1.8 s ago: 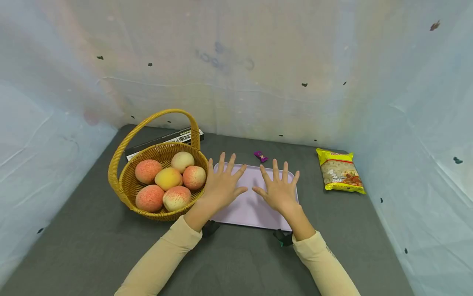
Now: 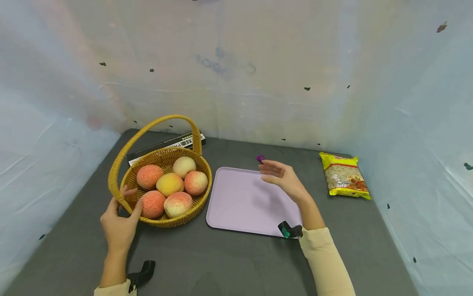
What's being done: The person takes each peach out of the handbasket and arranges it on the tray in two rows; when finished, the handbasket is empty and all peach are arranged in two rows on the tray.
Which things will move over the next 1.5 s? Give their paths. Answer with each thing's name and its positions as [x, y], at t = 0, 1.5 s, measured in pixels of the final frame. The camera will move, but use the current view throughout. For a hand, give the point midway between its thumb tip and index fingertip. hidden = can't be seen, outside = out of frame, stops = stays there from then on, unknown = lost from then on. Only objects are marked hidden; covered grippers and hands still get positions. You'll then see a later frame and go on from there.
right hand: [259, 170] [190, 171]

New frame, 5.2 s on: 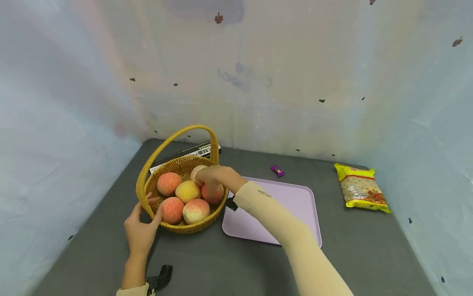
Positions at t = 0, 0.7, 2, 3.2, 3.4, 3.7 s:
small pink and cream peach: hidden [213, 180] [246, 186] stops

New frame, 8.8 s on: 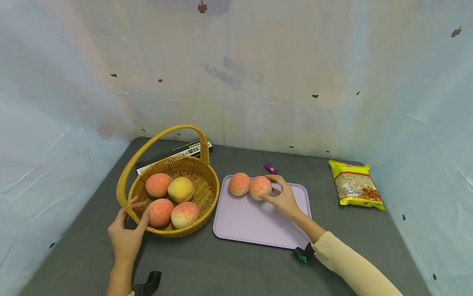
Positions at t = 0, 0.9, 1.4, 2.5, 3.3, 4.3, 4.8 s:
right hand: [260, 187] [262, 184] [258, 180] [257, 187] [207, 171] [174, 212] [174, 216]

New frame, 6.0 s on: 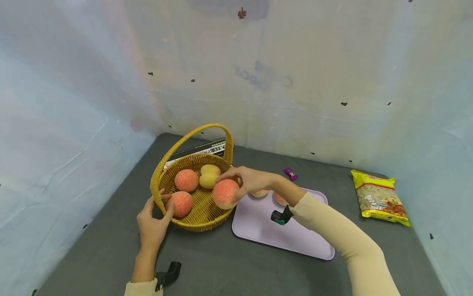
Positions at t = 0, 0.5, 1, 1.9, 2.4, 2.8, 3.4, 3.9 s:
large pink and cream peach: [226, 194] [292, 196] [324, 198] [316, 199] stops
right hand: [221, 192] [288, 194] [319, 196] [311, 197] [308, 197] [309, 197] [268, 176] [215, 175]

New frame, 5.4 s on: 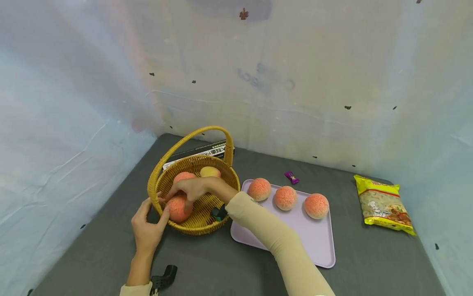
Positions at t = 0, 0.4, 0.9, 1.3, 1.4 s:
large pink peach: [179, 209] [185, 214] [184, 210] [185, 197] [188, 193]
right hand: [171, 209] [175, 214] [172, 208] [176, 191] [179, 189]

